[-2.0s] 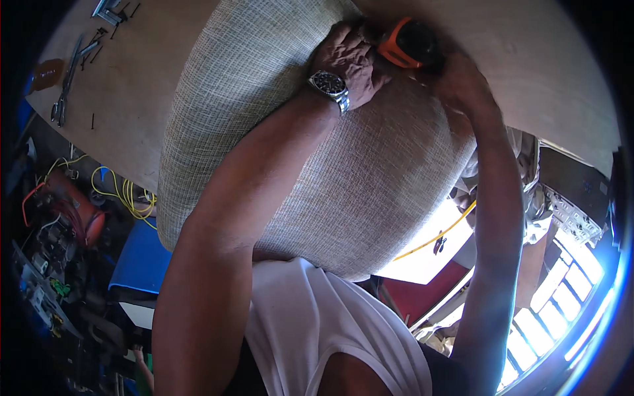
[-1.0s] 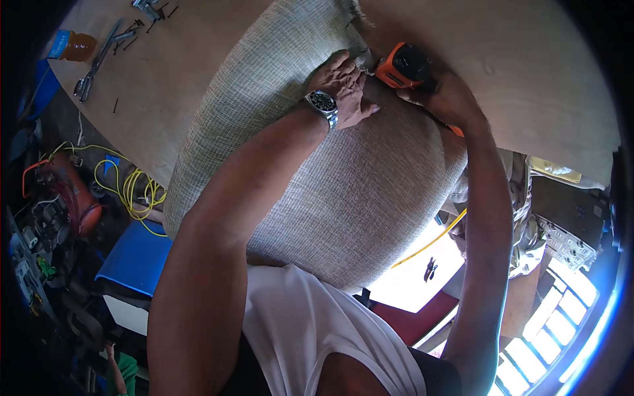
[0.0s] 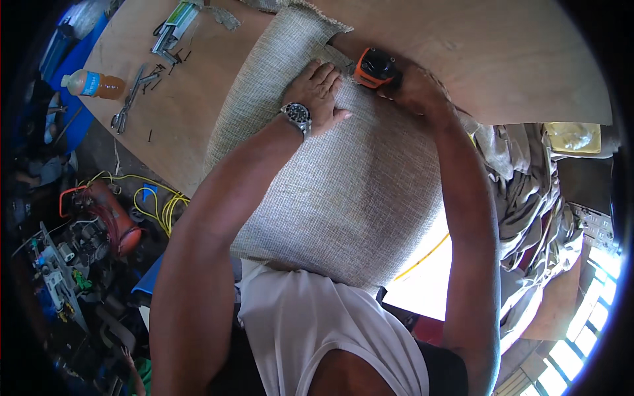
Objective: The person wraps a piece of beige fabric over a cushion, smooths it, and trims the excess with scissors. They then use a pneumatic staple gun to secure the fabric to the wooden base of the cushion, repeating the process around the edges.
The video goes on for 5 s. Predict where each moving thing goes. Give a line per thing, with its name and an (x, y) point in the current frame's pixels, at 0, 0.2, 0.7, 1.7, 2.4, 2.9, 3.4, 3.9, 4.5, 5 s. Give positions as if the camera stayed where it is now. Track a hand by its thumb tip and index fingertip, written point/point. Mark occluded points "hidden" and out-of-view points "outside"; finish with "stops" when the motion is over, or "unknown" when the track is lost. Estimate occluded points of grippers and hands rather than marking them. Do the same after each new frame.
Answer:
orange and black pneumatic staple gun: (378, 69) (376, 72) (379, 70) (368, 63) (374, 76) (432, 172) (424, 270) (416, 281) stops
left hand: (347, 111)/(337, 74) (346, 110)/(334, 73) (351, 108)/(335, 73) (352, 109)/(337, 73) (361, 110)/(346, 73) (356, 105)/(345, 70) (332, 91)/(334, 63) (315, 57)/(322, 41) (316, 67)/(323, 58) (320, 45)/(318, 40)
right hand: (381, 94)/(399, 83) (382, 98)/(395, 80) (384, 96)/(393, 80) (372, 87)/(382, 67) (377, 99)/(393, 84) (440, 193)/(450, 163) (407, 281)/(428, 273) (376, 274)/(391, 269) (353, 265)/(355, 267) (367, 267)/(367, 263)

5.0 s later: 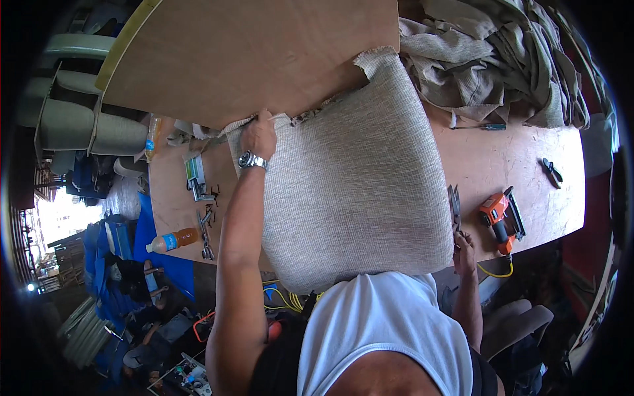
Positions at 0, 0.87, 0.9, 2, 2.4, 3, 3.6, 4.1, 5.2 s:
black-handled scissors: (456, 218) (458, 234) (459, 236) (456, 273) (509, 228) (305, 135) (301, 142) (305, 144) (285, 150)
left hand: (274, 123)/(270, 121) (274, 116)/(273, 110) (271, 115)/(269, 110) (257, 134)/(237, 136) (260, 136)/(241, 139) (269, 131)/(239, 135) (267, 131)/(232, 136) (268, 130)/(243, 137) (265, 130)/(246, 141)
right hand: (456, 237)/(456, 233) (452, 245)/(449, 244) (453, 247)/(451, 246) (461, 287)/(459, 285) (513, 255)/(504, 243) (321, 126)/(318, 138) (317, 135)/(308, 145) (321, 140)/(311, 146) (286, 155)/(278, 157)

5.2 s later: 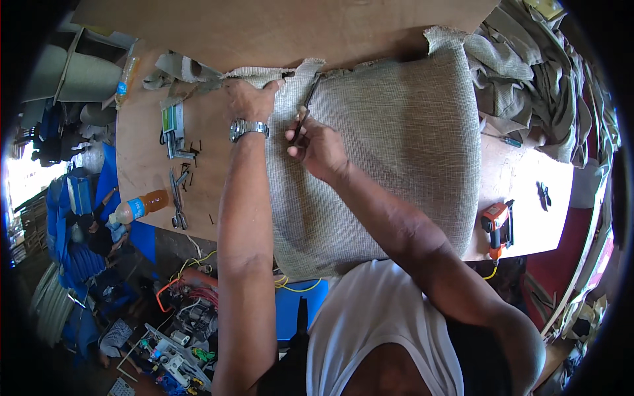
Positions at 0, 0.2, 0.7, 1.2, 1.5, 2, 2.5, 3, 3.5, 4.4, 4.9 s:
black-handled scissors: (304, 111) (306, 110) (330, 108) (320, 118) (319, 112) (315, 108) (299, 110) (431, 159) (466, 171) stops
left hand: (276, 82)/(248, 91) (276, 82)/(248, 91) (278, 86)/(238, 88) (273, 87)/(235, 86) (269, 88)/(243, 93) (270, 89)/(235, 87) (267, 90)/(242, 91) (269, 83)/(238, 85) (281, 96)/(219, 83) (268, 94)/(236, 100) (269, 96)/(234, 99)
right hand: (305, 117)/(295, 117) (308, 115)/(299, 123) (338, 106)/(336, 120) (331, 115)/(334, 138) (325, 101)/(328, 124) (317, 95)/(323, 119) (303, 106)/(303, 123) (437, 178)/(433, 172) (480, 191)/(482, 185) (276, 107)/(279, 88) (319, 135)/(320, 113)

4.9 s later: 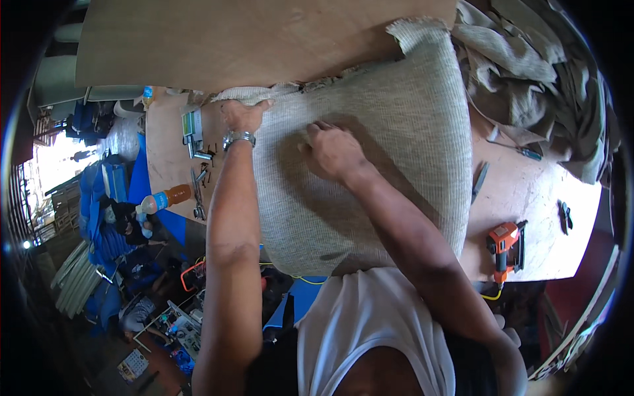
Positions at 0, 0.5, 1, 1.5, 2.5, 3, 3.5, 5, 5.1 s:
beige fabric-covered cushion with plywood panel: (365, 168) (361, 171) (381, 159) (345, 107) (340, 90) (340, 90) (335, 87) (351, 137) (337, 123)
left hand: (271, 104)/(241, 107) (270, 88)/(251, 82) (265, 148)/(250, 147) (301, 187)/(307, 184) (274, 176)/(268, 173) (292, 181)/(287, 175) (307, 178)/(291, 171) (342, 207)/(325, 189) (334, 208)/(312, 188)
right hand: (308, 145)/(313, 123) (455, 266)/(463, 246) (553, 200)/(577, 173) unknown

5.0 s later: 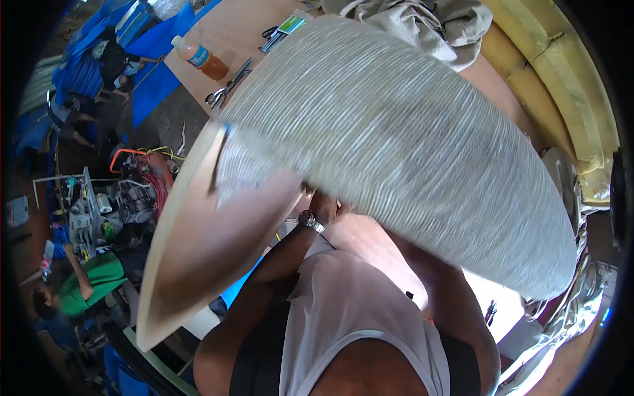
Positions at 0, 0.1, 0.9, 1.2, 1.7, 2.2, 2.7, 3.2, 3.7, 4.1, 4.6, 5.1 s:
orange and black pneumatic staple gun: (455, 302) (455, 302) (455, 302) (455, 302) (455, 302) (449, 303) (390, 189) (354, 149) (353, 150) (350, 149) (347, 162) (350, 195)
beige fabric-covered cushion with plywood panel: (411, 158) (416, 143) (443, 125) (440, 127) (434, 136) (445, 146) (456, 124) (454, 124) (449, 130) (450, 149) (432, 225) (413, 229)
left hand: (347, 203)/(341, 180) (351, 200)/(341, 172) (342, 181)/(331, 154) (345, 185)/(341, 157) (333, 174)/(324, 150) (344, 170)/(331, 145) (357, 170)/(343, 143) (359, 171)/(348, 146) (340, 180)/(338, 174) (305, 241)/(302, 234) (194, 268)/(187, 244) (216, 288)/(211, 273)
right hand: (341, 196)/(332, 182) (345, 196)/(336, 183) (341, 176)/(338, 150) (334, 178)/(333, 155) (418, 261)/(422, 255) (434, 309)/(443, 309) (399, 176)/(392, 186) (349, 131)/(357, 153) (347, 130)/(349, 160) (342, 123)/(342, 142) (351, 138)/(344, 149) (362, 173)/(355, 180)

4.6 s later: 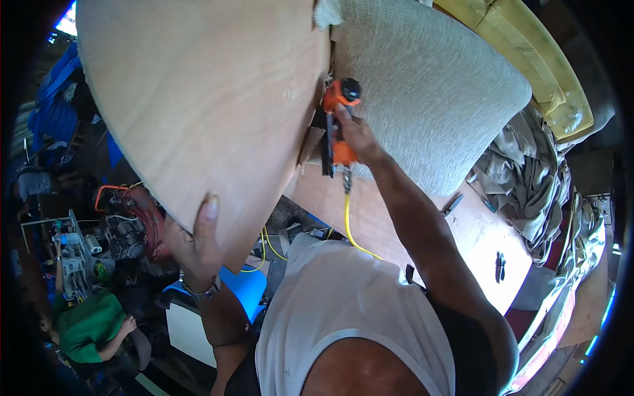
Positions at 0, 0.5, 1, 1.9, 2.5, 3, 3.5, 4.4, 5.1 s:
orange and black pneumatic staple gun: (340, 124) (341, 144) (323, 136) (322, 129) (334, 143) (312, 128) (336, 147) (380, 217) (419, 122)
beige fabric-covered cushion with plywood panel: (421, 94) (409, 97) (407, 98) (409, 92) (406, 89) (412, 81) (418, 90) (433, 108) (446, 55)
left hand: (208, 205)/(200, 184) (227, 245)/(220, 230) (228, 260)/(220, 251) (239, 268)/(232, 259) (250, 262)/(243, 252) (237, 252)/(231, 242) (201, 180)/(185, 164) outside outside
right hand: (340, 107)/(333, 122) (355, 125)/(348, 142) (320, 131)/(327, 142) (326, 115)/(321, 137) (355, 127)/(349, 146) (328, 115)/(331, 136) (345, 133)/(345, 152) (368, 242)/(373, 217) (357, 76)/(353, 61)

